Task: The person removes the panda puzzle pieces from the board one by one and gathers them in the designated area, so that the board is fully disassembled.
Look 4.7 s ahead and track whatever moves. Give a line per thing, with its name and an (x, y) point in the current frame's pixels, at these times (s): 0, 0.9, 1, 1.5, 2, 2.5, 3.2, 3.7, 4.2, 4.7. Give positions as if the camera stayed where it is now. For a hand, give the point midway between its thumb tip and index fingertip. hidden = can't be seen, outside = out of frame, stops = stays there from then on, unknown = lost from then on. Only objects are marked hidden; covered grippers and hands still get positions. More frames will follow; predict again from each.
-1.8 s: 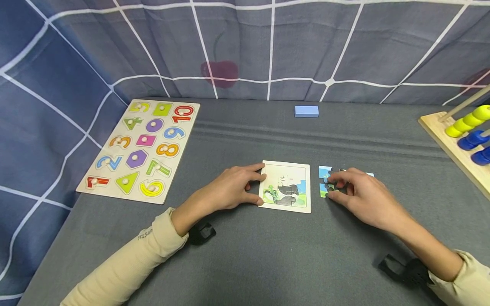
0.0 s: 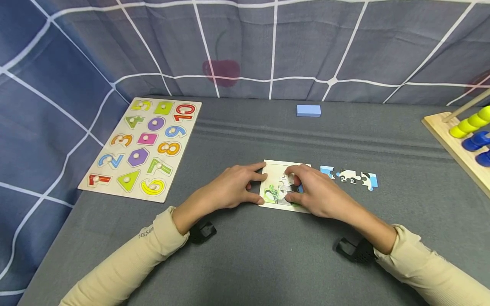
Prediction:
black and white puzzle center piece: (286, 184) (287, 184) (287, 184) (285, 185) (287, 184) (300, 186) (331, 195) (346, 196) (349, 195) (349, 193)
right hand: (285, 187) (286, 188) (286, 187) (286, 183) (288, 182) (303, 184) (333, 194) (351, 195) stops

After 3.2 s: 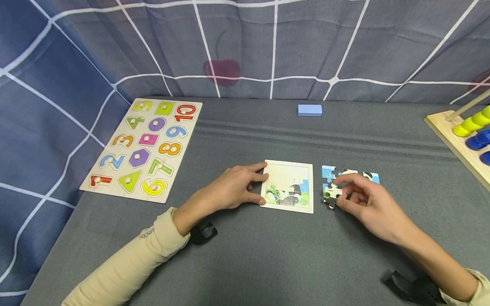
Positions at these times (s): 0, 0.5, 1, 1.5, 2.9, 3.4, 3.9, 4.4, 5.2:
black and white puzzle center piece: (332, 196) (348, 196) (351, 195) (351, 193) (353, 189) stops
right hand: (335, 194) (353, 195) (354, 194) (352, 194) (348, 196) (329, 200) (305, 198) (295, 193) (294, 194)

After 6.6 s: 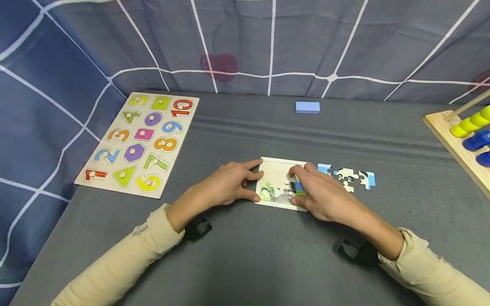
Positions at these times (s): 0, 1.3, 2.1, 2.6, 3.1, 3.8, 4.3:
blue and black puzzle edge piece: (296, 185) (295, 185) (298, 186) (318, 191) (345, 196) (371, 198) (370, 197)
right hand: (289, 191) (293, 185) (295, 187) (315, 194) (345, 201) (373, 199) (371, 198)

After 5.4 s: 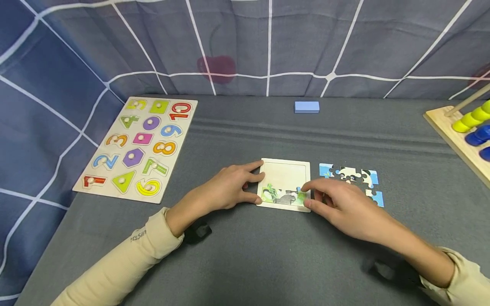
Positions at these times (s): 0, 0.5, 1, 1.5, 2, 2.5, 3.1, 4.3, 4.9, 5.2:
green leafy puzzle corner piece: (269, 194) (269, 194) (269, 194) (269, 194) (269, 194) (269, 194) (269, 194) (277, 194) (299, 202) (315, 208)
right hand: (301, 201) (277, 198) (269, 197) (270, 196) (270, 195) (268, 197) (268, 195) (279, 189) (303, 198) (318, 205)

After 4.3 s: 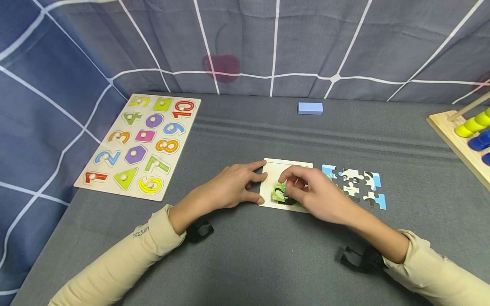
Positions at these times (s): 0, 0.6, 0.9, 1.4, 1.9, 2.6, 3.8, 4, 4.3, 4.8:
green leafy puzzle corner piece: (280, 194) (302, 202) (318, 209) (330, 213) stops
right hand: (282, 190) (306, 199) (321, 206) (332, 208) (326, 214) (329, 213) (308, 207) (301, 204) (293, 203) (287, 202)

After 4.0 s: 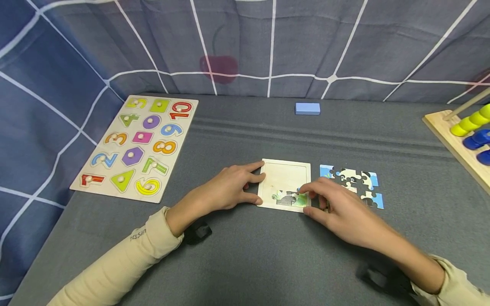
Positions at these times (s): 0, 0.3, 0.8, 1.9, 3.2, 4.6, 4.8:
black panda body puzzle piece: (286, 201) (286, 201) (285, 200) (285, 200) (284, 200) (341, 209) (346, 212)
right hand: (300, 205) (292, 203) (285, 202) (289, 203) (291, 199) (350, 208) (355, 211)

